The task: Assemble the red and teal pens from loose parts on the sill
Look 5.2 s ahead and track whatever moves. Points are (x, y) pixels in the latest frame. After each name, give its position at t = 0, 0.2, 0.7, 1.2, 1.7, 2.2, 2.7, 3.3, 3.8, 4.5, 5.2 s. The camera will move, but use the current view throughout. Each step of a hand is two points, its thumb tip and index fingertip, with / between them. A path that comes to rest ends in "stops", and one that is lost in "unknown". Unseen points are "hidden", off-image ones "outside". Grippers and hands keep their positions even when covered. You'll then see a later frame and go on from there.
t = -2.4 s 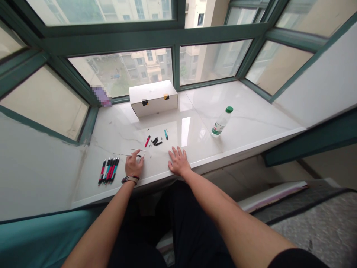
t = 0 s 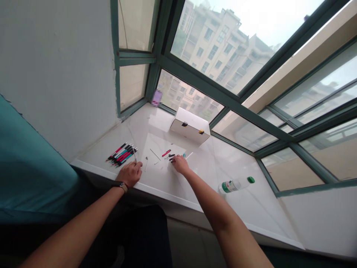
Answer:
black pen grip sleeve: (172, 160) (170, 155) (141, 143) (145, 145) (143, 146) (144, 146) (144, 145) (143, 147) (144, 147) (151, 142) (145, 148)
right hand: (174, 163)/(173, 162) (168, 158)/(167, 155) (139, 144)/(140, 140) (142, 144)/(139, 147) (141, 144)/(138, 147) (141, 145)/(139, 146) (140, 143)/(139, 145) (139, 147)/(139, 150) (140, 146)/(141, 150) (147, 143)/(147, 145) (141, 149)/(141, 152)

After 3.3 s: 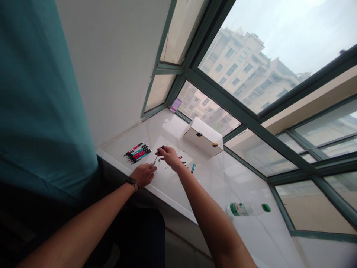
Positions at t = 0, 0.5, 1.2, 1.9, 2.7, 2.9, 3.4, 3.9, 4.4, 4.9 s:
black pen grip sleeve: (161, 150) (161, 149) (169, 146) (162, 151) (157, 156) stops
right hand: (159, 148)/(157, 152) (159, 148)/(159, 152) (167, 146)/(166, 148) (160, 151)/(158, 154) (154, 157)/(158, 160) (151, 156)/(154, 155) (154, 155)/(153, 154) (151, 156)/(154, 157) stops

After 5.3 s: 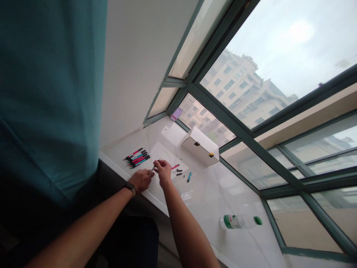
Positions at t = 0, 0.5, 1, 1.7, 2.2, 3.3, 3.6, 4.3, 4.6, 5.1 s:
white pen barrel: (153, 170) (152, 169) (151, 169) (147, 171) (149, 171) (150, 172) (149, 170) (152, 171) (153, 171) (163, 206)
black pen grip sleeve: (156, 164) (155, 163) (154, 162) (144, 164) (148, 164) (148, 164) (151, 165) (157, 166) (157, 165) (172, 203)
silver pen tip cone: (184, 176) (184, 176) (184, 176) (184, 176) (184, 176) (184, 176) (184, 176) (183, 176) (184, 177) (194, 212)
left hand: (151, 178)/(154, 176) (150, 177)/(154, 176) (149, 176)/(153, 176) (154, 176)/(153, 170) (152, 178)/(152, 173) (153, 180)/(154, 176) (151, 177)/(154, 176) (150, 179)/(151, 181) (150, 179)/(151, 180) (152, 217)/(163, 225)
right hand: (155, 160)/(157, 162) (155, 160)/(154, 161) (160, 167)/(159, 166) (174, 193)/(174, 189) (174, 194)/(175, 189) (174, 194)/(176, 188) (174, 194)/(176, 188) (185, 176)/(187, 176) (185, 178)/(184, 178) (201, 223)/(196, 216)

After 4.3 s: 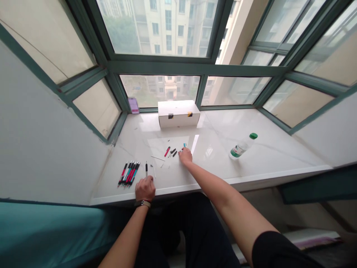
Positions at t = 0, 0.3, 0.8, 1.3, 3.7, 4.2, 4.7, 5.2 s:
white pen barrel: (147, 174) (147, 174) (161, 200) outside (210, 216) (191, 232) (169, 250) (174, 259)
black pen grip sleeve: (147, 167) (146, 167) (168, 191) (178, 248) (219, 214) (199, 228) (177, 244) (181, 255)
silver pen tip cone: (179, 153) (179, 153) (182, 188) outside hidden hidden hidden hidden
left hand: (149, 181)/(152, 181) (149, 181)/(152, 181) (158, 214)/(172, 212) outside (214, 222)/(214, 220) unknown
right hand: (179, 152)/(181, 150) (179, 154)/(179, 155) (187, 196)/(184, 191) outside unknown

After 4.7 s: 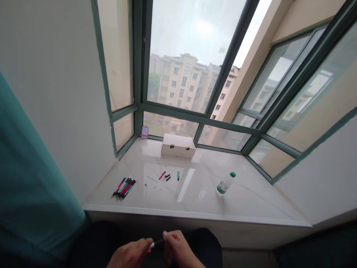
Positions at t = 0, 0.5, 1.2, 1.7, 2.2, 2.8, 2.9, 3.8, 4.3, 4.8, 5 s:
white pen barrel: (152, 245) (154, 256) (165, 235) (176, 225) (172, 229) (173, 224) (173, 222) (166, 233) (159, 232) (145, 205) (135, 212)
black pen grip sleeve: (159, 242) (160, 254) (175, 229) (183, 215) (182, 215) (182, 214) (182, 214) (175, 219) (164, 219) (149, 198) (139, 202)
silver pen tip cone: hidden hidden hidden (186, 210) (187, 209) (187, 208) (186, 208) (179, 212) (167, 212) (152, 191) (141, 195)
left hand: (150, 252)/(154, 254) (155, 250)/outside (162, 238)/(163, 253) (161, 234)/(167, 220) (164, 243)/(170, 232) (156, 243)/(161, 230) (157, 243)/(162, 229) (158, 250)/(164, 233) (162, 239)/(165, 238) (145, 212)/(147, 209) (138, 218)/(139, 214)
right hand: (164, 229)/(169, 250) (166, 244)/(172, 253) (171, 233)/(169, 239) (186, 211)/(179, 217) (180, 215)/(173, 221) (182, 211)/(177, 215) (183, 210)/(178, 215) (176, 214)/(171, 220) (164, 221)/(159, 217) (167, 193)/(166, 191) (166, 182)/(165, 180)

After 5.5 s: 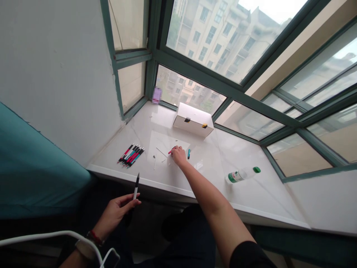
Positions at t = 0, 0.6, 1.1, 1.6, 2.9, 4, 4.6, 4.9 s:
white pen barrel: (136, 193) (124, 193) (151, 208) (152, 218) (153, 221) (149, 228) (152, 225) (152, 225)
black pen grip sleeve: (137, 181) (113, 186) (138, 203) (138, 214) (138, 218) (133, 226) (136, 224) (138, 224)
silver pen tip cone: (139, 174) (107, 181) (117, 194) (130, 212) (128, 217) (122, 224) (124, 224) (126, 223)
small pen clicker cap: (172, 153) (166, 169) (172, 219) (172, 226) (173, 226) (171, 232) (174, 229) (175, 228)
left hand: (139, 200)/(139, 193) (133, 196)/(134, 190) (158, 214)/(156, 205) (162, 224)/(157, 213) (162, 227)/(160, 217) (162, 234)/(160, 221) (164, 232)/(164, 220) (166, 233)/(164, 219)
right hand: (173, 153)/(172, 154) (168, 168)/(167, 169) (175, 222)/(171, 219) (173, 230)/(170, 226) (177, 225)/(171, 243) (177, 227)/(171, 241) (177, 231)/(172, 233) (181, 225)/(174, 233)

